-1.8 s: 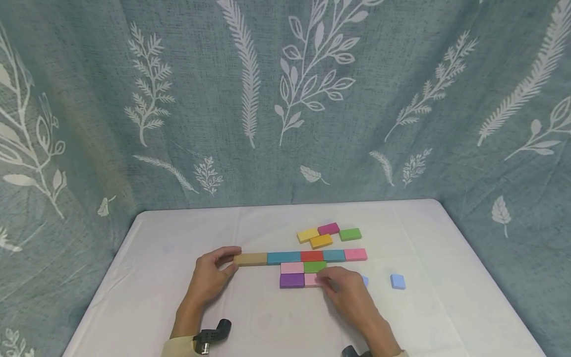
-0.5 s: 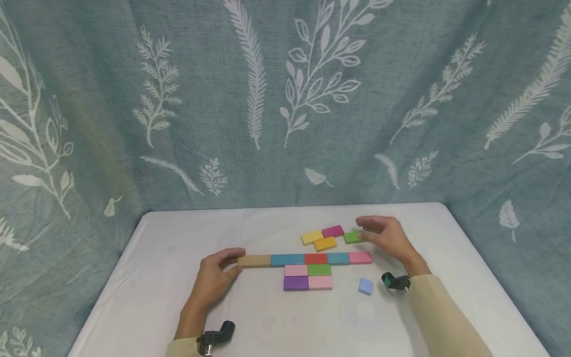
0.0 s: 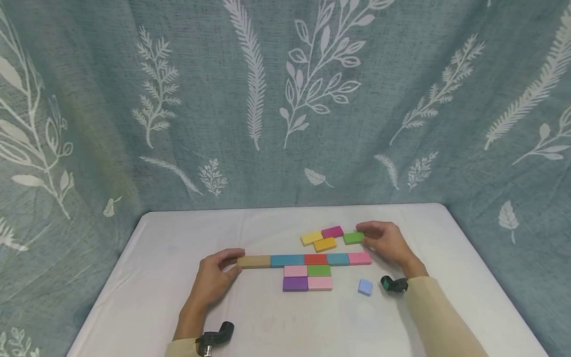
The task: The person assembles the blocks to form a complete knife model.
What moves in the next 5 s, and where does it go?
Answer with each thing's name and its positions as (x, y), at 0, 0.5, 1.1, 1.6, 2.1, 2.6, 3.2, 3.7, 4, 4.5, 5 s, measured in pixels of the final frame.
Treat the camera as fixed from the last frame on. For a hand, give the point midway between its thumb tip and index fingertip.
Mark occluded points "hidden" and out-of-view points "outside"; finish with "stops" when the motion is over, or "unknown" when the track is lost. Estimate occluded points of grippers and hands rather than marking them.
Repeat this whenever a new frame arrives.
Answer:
green rectangular block: (354, 238) (360, 238) (328, 283) (298, 299) (295, 304) (294, 299) (294, 297) (300, 298) stops
left hand: (234, 258) (234, 257) (234, 257) (234, 258) (234, 257) (234, 258) (234, 257) (257, 266) (281, 288) (285, 296) (284, 297)
right hand: (346, 232) (353, 237) (322, 278) (294, 293) (290, 301) (287, 298) (286, 295) (312, 261) (330, 240) (338, 229) (337, 218)

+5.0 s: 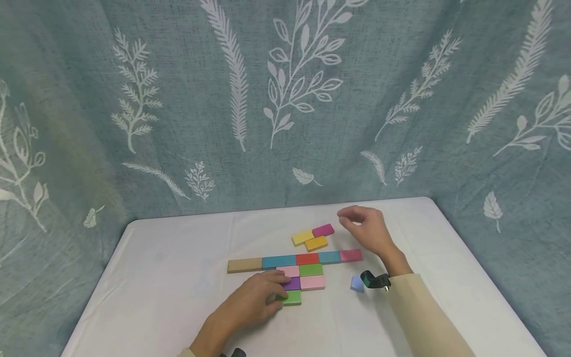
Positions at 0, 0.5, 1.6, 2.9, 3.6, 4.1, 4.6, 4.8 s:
magenta rectangular block: (323, 230) (323, 230) (346, 239) (315, 295) stops
right hand: (326, 216) (319, 219) (339, 236) (307, 290) (306, 291) (306, 287) (315, 233) (311, 229)

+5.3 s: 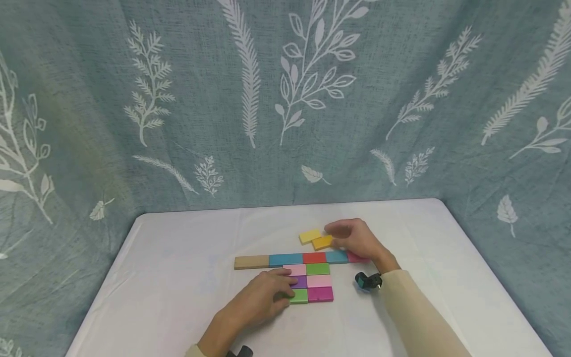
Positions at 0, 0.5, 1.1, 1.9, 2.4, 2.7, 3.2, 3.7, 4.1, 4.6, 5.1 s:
orange rectangular block: (323, 242) (323, 242) (356, 252) (343, 268) (340, 266) stops
right hand: (316, 235) (317, 236) (350, 247) (337, 262) (334, 263) (334, 264) (331, 263) (330, 264) (330, 264) (330, 264) (322, 240)

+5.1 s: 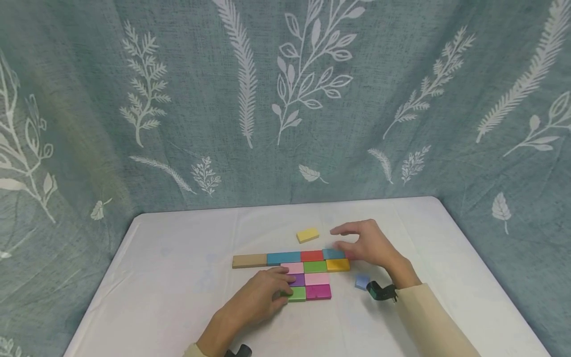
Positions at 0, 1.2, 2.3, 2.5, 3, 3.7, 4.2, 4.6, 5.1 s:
yellow rectangular block: (308, 235) (307, 235) (339, 280) (346, 280) (344, 277) stops
right hand: (320, 239) (300, 230) (331, 275) (338, 275) (334, 275) (330, 275) (327, 275) (318, 264) (318, 265)

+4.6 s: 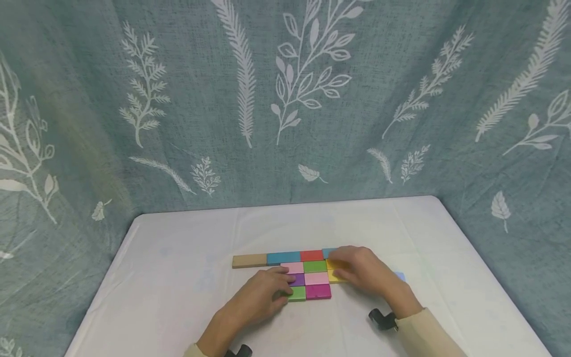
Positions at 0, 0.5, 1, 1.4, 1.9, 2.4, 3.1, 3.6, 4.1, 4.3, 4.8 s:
small light blue square block: (400, 277) (400, 277) (400, 277) (400, 277) (398, 277) (363, 262) (356, 265) stops
right hand: (318, 264) (318, 265) (366, 257) (387, 269) (384, 270) (352, 256) (342, 260) (341, 261) (340, 262) (340, 261) (364, 264)

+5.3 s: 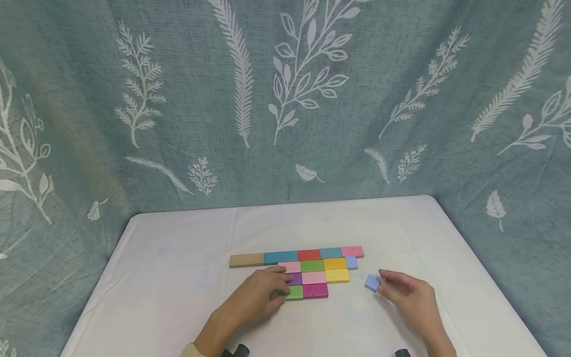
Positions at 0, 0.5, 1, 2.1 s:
right hand: (364, 275) (362, 277) (349, 275) unknown

